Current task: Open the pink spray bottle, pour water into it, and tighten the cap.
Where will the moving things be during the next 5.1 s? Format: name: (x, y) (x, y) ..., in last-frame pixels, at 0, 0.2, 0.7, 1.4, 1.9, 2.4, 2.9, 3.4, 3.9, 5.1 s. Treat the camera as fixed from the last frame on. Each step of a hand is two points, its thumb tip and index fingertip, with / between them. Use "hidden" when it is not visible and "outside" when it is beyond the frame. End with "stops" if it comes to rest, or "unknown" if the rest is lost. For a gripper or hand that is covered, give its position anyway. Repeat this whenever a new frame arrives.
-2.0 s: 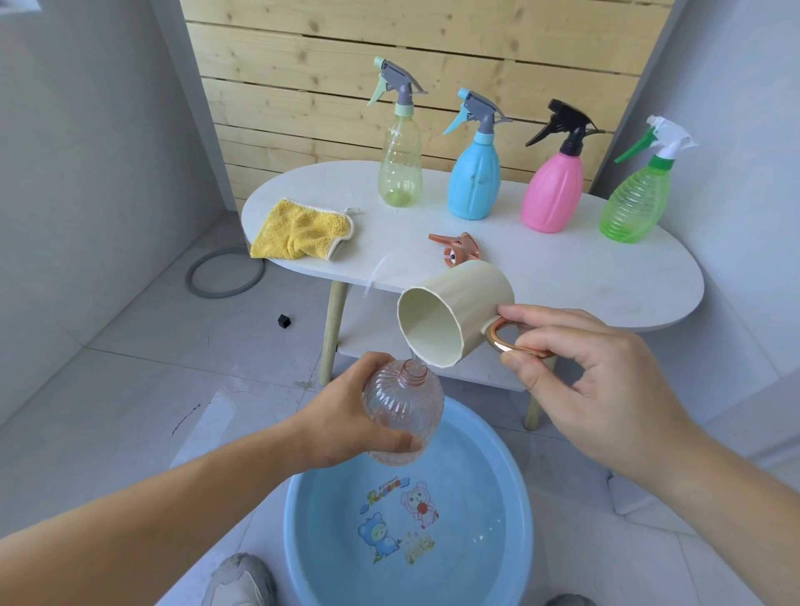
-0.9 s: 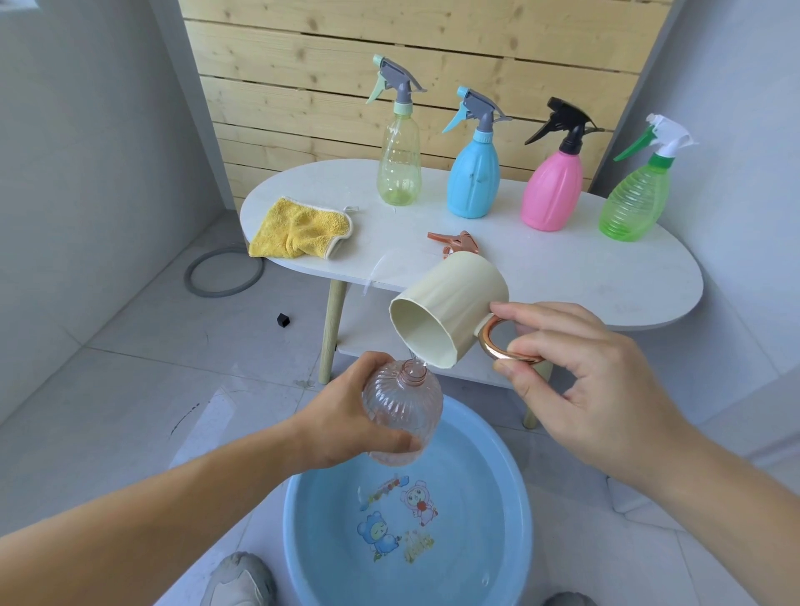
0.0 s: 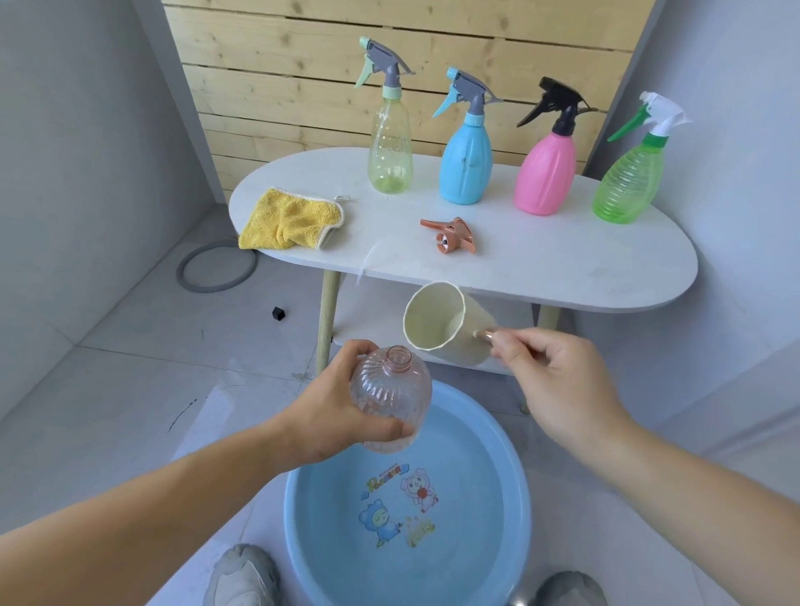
clear pink ribbed bottle: (391, 397) (391, 399) (382, 403) (379, 403) (369, 393) (386, 405) stops
cream mug with copper handle: (450, 325) (447, 385) (436, 437) (437, 430) (450, 383) (443, 327) (445, 324) (443, 320) (442, 319) (466, 382)
left hand: (407, 430)/(388, 358) (406, 433)/(396, 362) (394, 435)/(384, 372) (391, 434)/(382, 368) (383, 423)/(374, 357) (402, 434)/(390, 363) (410, 438)/(399, 363) stops
right hand: (496, 336)/(481, 349) (471, 380)/(471, 410) (447, 440)/(474, 448) (455, 431)/(483, 442) (489, 375)/(493, 404) (506, 338)/(487, 333) (500, 344)/(493, 355) (501, 343)/(492, 354) (492, 342)/(495, 360) (496, 385)/(491, 393)

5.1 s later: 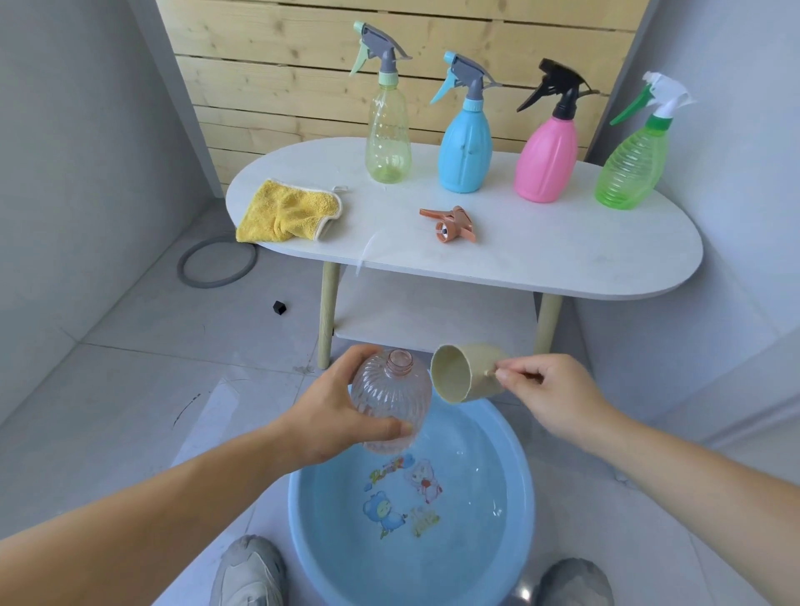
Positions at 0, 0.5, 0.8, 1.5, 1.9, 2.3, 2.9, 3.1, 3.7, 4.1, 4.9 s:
clear pink ribbed bottle: (391, 400) (395, 400) (397, 395) (429, 349) (456, 344) (467, 342) (448, 326) (435, 311) (414, 281) (411, 269) (431, 214)
copper-pink spray head: (452, 225) (452, 225) (452, 225) (452, 225) (452, 225) (452, 225) (452, 225) (451, 221) (461, 205) (512, 101) (509, 34)
cream mug with copper handle: (468, 372) (469, 384) (470, 364) (571, 234) (597, 237) (597, 238) (602, 214) stops
left hand: (408, 429)/(394, 357) (413, 431)/(397, 360) (415, 426)/(401, 356) (450, 378)/(429, 307) (473, 373)/(457, 307) (486, 370)/(467, 305) (465, 354)/(448, 287) (453, 335)/(433, 273) (433, 303)/(412, 245) (434, 283)/(406, 236) (458, 226)/(420, 180)
right hand: (498, 374)/(492, 383) (486, 413)/(495, 421) (492, 403)/(505, 408) (643, 221)/(632, 235) (671, 218)/(652, 232) (673, 217)/(655, 230) (484, 206)/(486, 214) (442, 223)/(452, 229) (455, 208)/(455, 207) (511, 111)/(510, 109) (506, 70)/(500, 40)

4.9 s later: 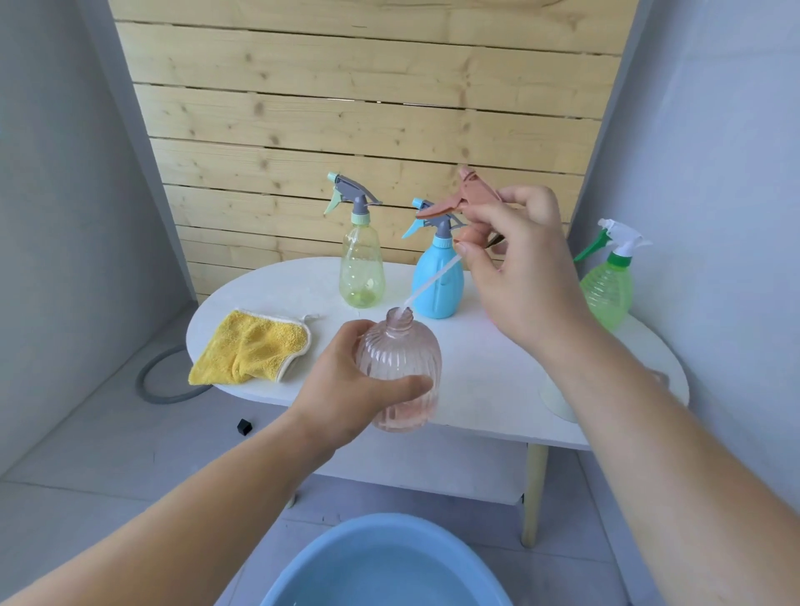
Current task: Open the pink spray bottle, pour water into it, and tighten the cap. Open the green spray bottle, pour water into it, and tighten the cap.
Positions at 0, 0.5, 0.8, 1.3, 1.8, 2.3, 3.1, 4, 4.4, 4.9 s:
clear pink ribbed bottle: (400, 370) (411, 345) (412, 348) (412, 348) (410, 347) (410, 346) (411, 345) (410, 340) (307, 274) (285, 266)
copper-pink spray head: (470, 201) (424, 244) (401, 271) (406, 274) (402, 275) (401, 275) (402, 274) (400, 272) (284, 200) (264, 208)
left hand: (429, 388)/(388, 330) (434, 360)/(401, 316) (434, 360)/(403, 321) (427, 367)/(398, 308) (428, 369)/(406, 310) (425, 371)/(410, 314) (428, 370)/(405, 313) (425, 371)/(404, 318) (325, 304)/(306, 257) (295, 287)/(287, 256)
right hand: (468, 240)/(460, 215) (427, 283)/(423, 253) (416, 303)/(427, 273) (418, 303)/(406, 271) (407, 299)/(406, 257) (403, 305)/(410, 258) (407, 310)/(412, 296) (429, 320)/(420, 307) (330, 267)/(311, 253) (298, 254)/(303, 245)

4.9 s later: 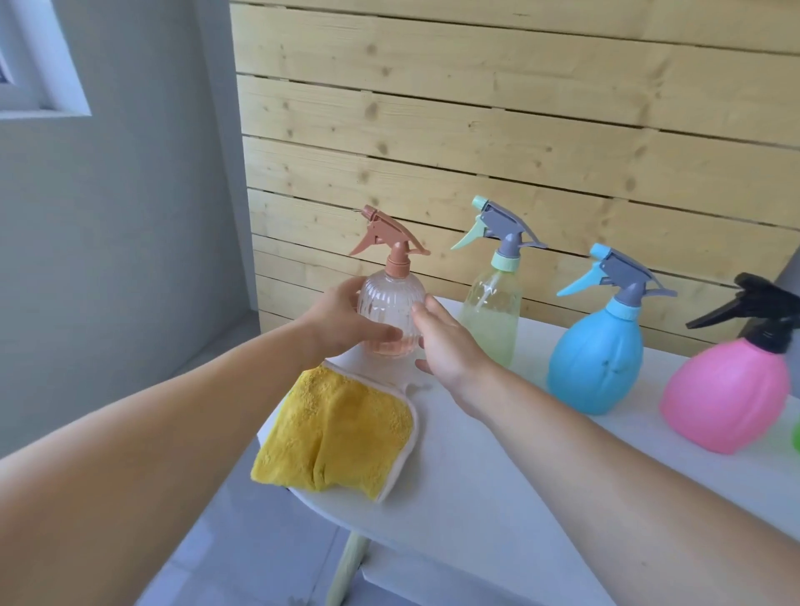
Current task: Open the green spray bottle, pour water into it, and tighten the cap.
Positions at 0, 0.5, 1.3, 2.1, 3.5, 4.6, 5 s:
pale green translucent bottle: (491, 320) (491, 320) (495, 325) (700, 562) outside outside outside
gray and pale green spray head: (502, 226) (502, 226) (503, 228) (777, 358) (769, 566) (785, 465) (666, 479)
left hand: (399, 342)/(386, 295) (397, 342)/(386, 301) (519, 329)/(471, 275) outside/(684, 460) outside outside outside
right hand: (417, 303)/(418, 287) (412, 304)/(417, 290) (528, 295)/(521, 282) outside/(783, 420) outside (756, 502)/(765, 481) (665, 509)/(673, 527)

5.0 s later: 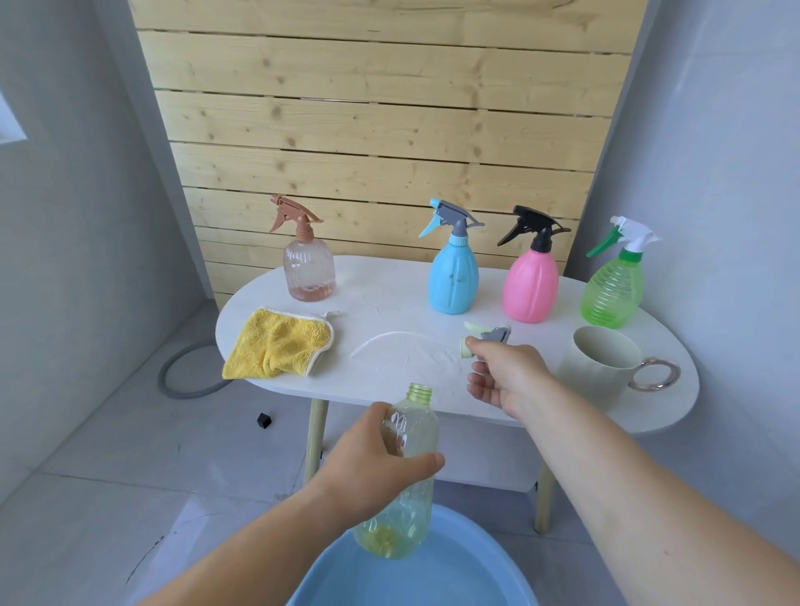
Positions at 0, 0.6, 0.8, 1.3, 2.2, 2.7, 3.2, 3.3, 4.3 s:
cream mug with copper handle: (600, 366) (600, 366) (600, 366) (581, 364) (438, 531) (452, 599) outside outside (439, 435)
pale green translucent bottle: (400, 476) (427, 477) (461, 474) (506, 504) outside outside outside outside (368, 556)
gray and pale green spray head: (485, 337) (473, 360) stops
left hand: (446, 457)/(409, 433) (469, 461)/(438, 427) (506, 476)/(474, 419) (551, 510)/(528, 450) outside/(405, 559) outside/(380, 587) outside/(390, 589) outside/(390, 585) (391, 594)/(384, 501)
right hand: (464, 343)/(472, 353) (492, 335)/(504, 365) (615, 311)/(607, 322) (647, 360)/(645, 379) (477, 534)/(471, 559) outside outside outside (511, 456)/(506, 489)

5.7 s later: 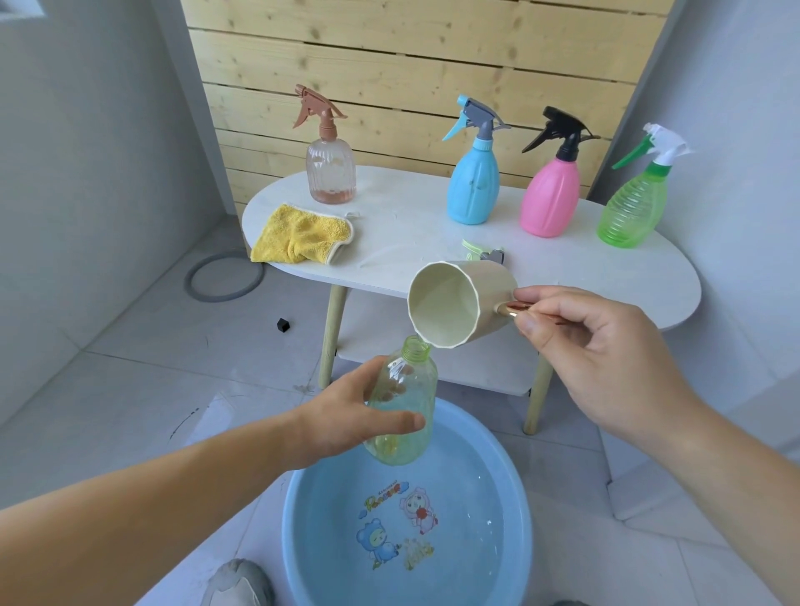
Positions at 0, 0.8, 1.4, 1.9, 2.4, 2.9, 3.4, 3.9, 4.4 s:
cream mug with copper handle: (460, 302) (462, 296) (462, 290) (460, 284) (445, 290) (438, 393) (437, 453) (444, 458) (430, 460)
pale green translucent bottle: (402, 404) (404, 406) (403, 407) (404, 408) (402, 407) (379, 440) (392, 448) (389, 438) (387, 437)
left hand: (425, 422)/(418, 368) (425, 422)/(421, 373) (424, 422)/(420, 371) (423, 423)/(420, 372) (423, 423)/(419, 371) (398, 460)/(396, 409) (408, 465)/(407, 420) (406, 452)/(403, 408) (399, 452)/(401, 409)
right hand: (519, 321)/(509, 329) (522, 320)/(509, 324) (521, 322)/(512, 329) (520, 327)/(512, 332) (501, 342)/(502, 344) (472, 384)/(467, 408) (448, 451)/(472, 474) (455, 462)/(471, 484) (444, 459)/(470, 474)

